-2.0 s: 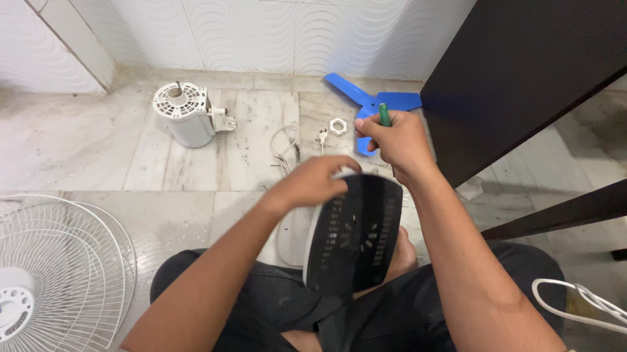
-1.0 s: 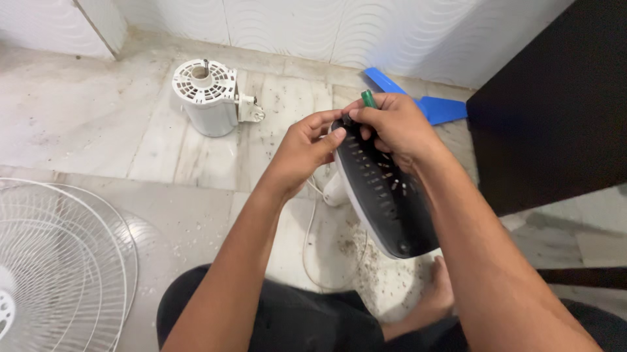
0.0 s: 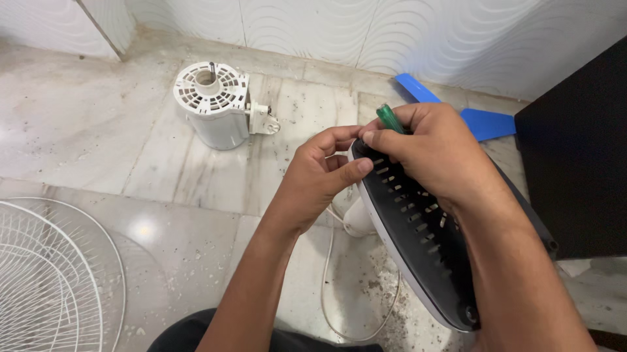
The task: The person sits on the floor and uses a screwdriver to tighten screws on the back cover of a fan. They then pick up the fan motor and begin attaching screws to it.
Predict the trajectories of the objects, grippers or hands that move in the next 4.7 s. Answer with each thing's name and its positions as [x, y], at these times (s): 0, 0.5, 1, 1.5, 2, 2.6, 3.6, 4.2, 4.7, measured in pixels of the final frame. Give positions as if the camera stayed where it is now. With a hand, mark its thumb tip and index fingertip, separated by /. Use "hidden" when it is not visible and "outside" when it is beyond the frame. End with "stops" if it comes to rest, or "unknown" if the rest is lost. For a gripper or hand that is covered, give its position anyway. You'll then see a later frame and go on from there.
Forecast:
green screwdriver: [393, 123] [390, 121] [388, 125] [427, 130] [427, 96] [410, 97] [415, 96] [406, 98] [395, 108]
black rubber foot with screw: [360, 146] [359, 147] [352, 145] [358, 144] [357, 144] [355, 148] [363, 145] [356, 145] [347, 149]
left hand: [367, 163]/[370, 132] [363, 163]/[367, 134] [359, 154]/[354, 138] [363, 151]/[361, 140] [361, 151]/[360, 139] [361, 154]/[354, 143] [361, 152]/[362, 136] [357, 150]/[357, 138] [359, 150]/[354, 131]
right hand: [370, 134]/[367, 141] [365, 135]/[365, 141] [360, 139]/[363, 139] [428, 85]/[417, 118] [411, 95]/[422, 85] [393, 101]/[390, 100] [391, 108]/[396, 100] [364, 122]/[369, 122] [348, 126]/[362, 131]

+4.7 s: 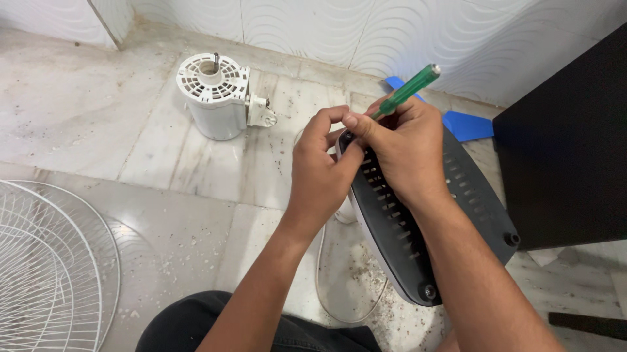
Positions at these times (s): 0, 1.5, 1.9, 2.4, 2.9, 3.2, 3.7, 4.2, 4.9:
green screwdriver: [394, 101] [394, 98] [393, 103] [385, 91] [391, 100] [390, 98] [389, 101] [381, 98] [381, 94]
left hand: [360, 139]/[355, 121] [366, 143]/[350, 129] [363, 132]/[356, 133] [359, 130]/[357, 131] [363, 130]/[353, 135] stops
right hand: [350, 115]/[363, 121] [380, 105]/[379, 91] [371, 108]/[385, 100] [382, 100]/[373, 80] [368, 107]/[383, 99] [389, 102]/[377, 81] [373, 106]/[378, 95] [390, 111]/[384, 78] [378, 113]/[382, 81]

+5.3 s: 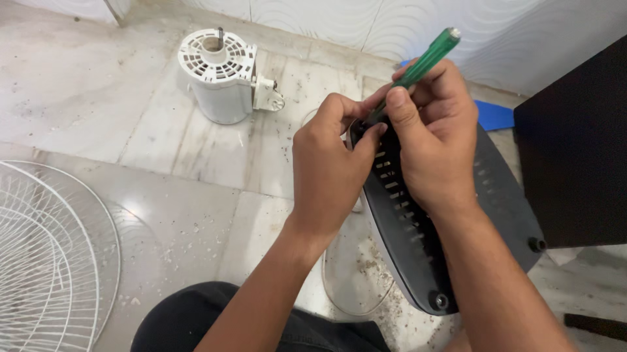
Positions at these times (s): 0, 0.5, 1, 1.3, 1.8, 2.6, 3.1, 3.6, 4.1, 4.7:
green screwdriver: [409, 78] [418, 94] [406, 86] [409, 88] [402, 84] [408, 91] [416, 90] [415, 86] [412, 85] [412, 90]
left hand: [379, 123]/[362, 122] [366, 121]/[362, 121] [372, 122]/[361, 122] [373, 122]/[362, 122] [379, 124]/[362, 124] [381, 122]/[363, 120] [380, 128]/[361, 126] stops
right hand: [392, 89]/[396, 87] [385, 95]/[395, 55] [410, 85]/[402, 83] [401, 86]/[404, 87] [395, 92]/[395, 78] [395, 94]/[399, 89] [407, 90]/[409, 78] [411, 86]/[403, 73] [401, 89]/[394, 78] [391, 94]/[399, 89]

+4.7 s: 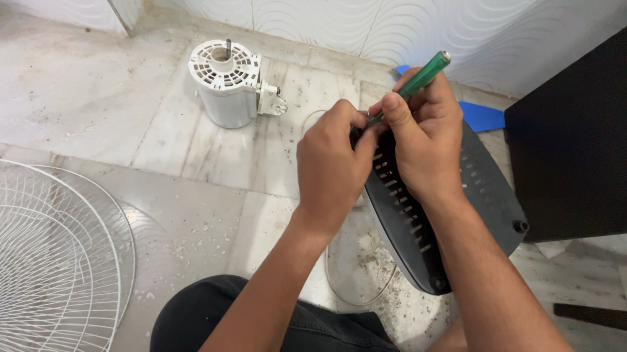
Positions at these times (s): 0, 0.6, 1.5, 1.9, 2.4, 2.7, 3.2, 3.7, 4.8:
green screwdriver: [406, 91] [391, 88] [391, 85] [386, 85] [387, 87] [378, 91] [379, 90] [370, 86] [408, 82]
left hand: [377, 125]/[360, 127] [372, 118]/[356, 128] [370, 116]/[356, 124] [367, 115]/[353, 125] [368, 115]/[357, 126] [373, 115]/[353, 125] [366, 113]/[352, 129] [362, 112]/[355, 124] [374, 127]/[359, 120]
right hand: [387, 95]/[395, 90] [382, 96]/[378, 77] [389, 90]/[373, 88] [379, 93]/[368, 92] [384, 89]/[369, 82] [378, 97]/[364, 92] [374, 97]/[364, 90] [386, 99]/[383, 50] [402, 90]/[400, 68]

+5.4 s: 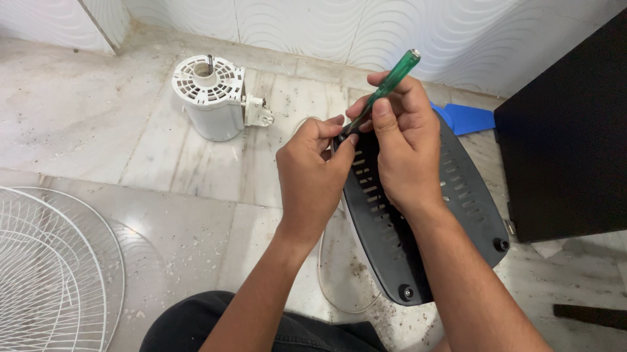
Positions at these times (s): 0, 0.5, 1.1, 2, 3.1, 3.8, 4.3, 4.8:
black and white fan base: [418, 205] [421, 206] [420, 205] [422, 196] [412, 211] [420, 215] [419, 218] [406, 245]
green screwdriver: [382, 91] [388, 94] [381, 96] [378, 91] [366, 94] [395, 89] [408, 90] [422, 131]
left hand: [351, 135]/[343, 133] [343, 143]/[349, 126] [339, 138]/[347, 131] [336, 146]/[344, 130] [340, 134]/[341, 117] [355, 135]/[353, 122] [357, 138]/[353, 127] [365, 174]/[362, 158]
right hand: [375, 100]/[370, 79] [385, 98]/[377, 80] [369, 106]/[371, 93] [362, 95]/[373, 88] [342, 102]/[359, 89] [374, 92]/[413, 49] [389, 88]/[411, 54] [402, 130]/[418, 98]

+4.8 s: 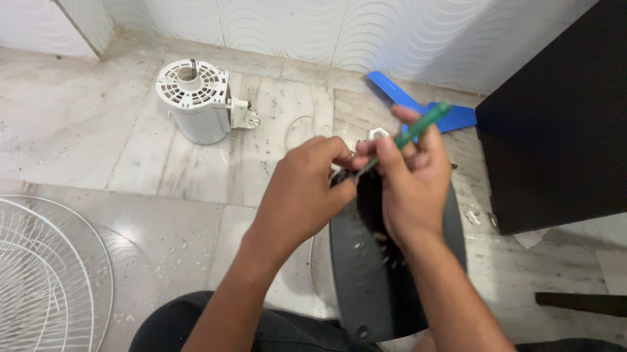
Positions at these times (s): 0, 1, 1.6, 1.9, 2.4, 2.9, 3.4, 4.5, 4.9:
black and white fan base: [397, 249] [368, 282] [378, 292] [378, 292] [378, 292] [378, 292] [378, 292] [408, 241] [426, 281]
green screwdriver: [402, 140] [500, 186] [518, 176] [513, 178] [493, 172] [490, 170] [542, 199] [500, 183] [525, 189]
small black rubber foot: hidden hidden [479, 166] [479, 166] [479, 166] [484, 167] [521, 187] [465, 198] [493, 215]
left hand: [350, 182]/[346, 167] [411, 268]/[398, 235] [466, 163]/[468, 157] [446, 160]/[450, 159] [460, 168]/[462, 167] [470, 171]/[460, 168] [488, 178]/[496, 176] [399, 189]/[386, 177] [405, 230]/[395, 222]
right hand: [382, 139]/[397, 109] [487, 188]/[478, 185] [506, 182]/[503, 176] [493, 180]/[491, 178] [482, 175]/[487, 162] [478, 169]/[479, 168] [515, 187]/[510, 176] [467, 195]/[460, 189] [496, 210]/[482, 203]

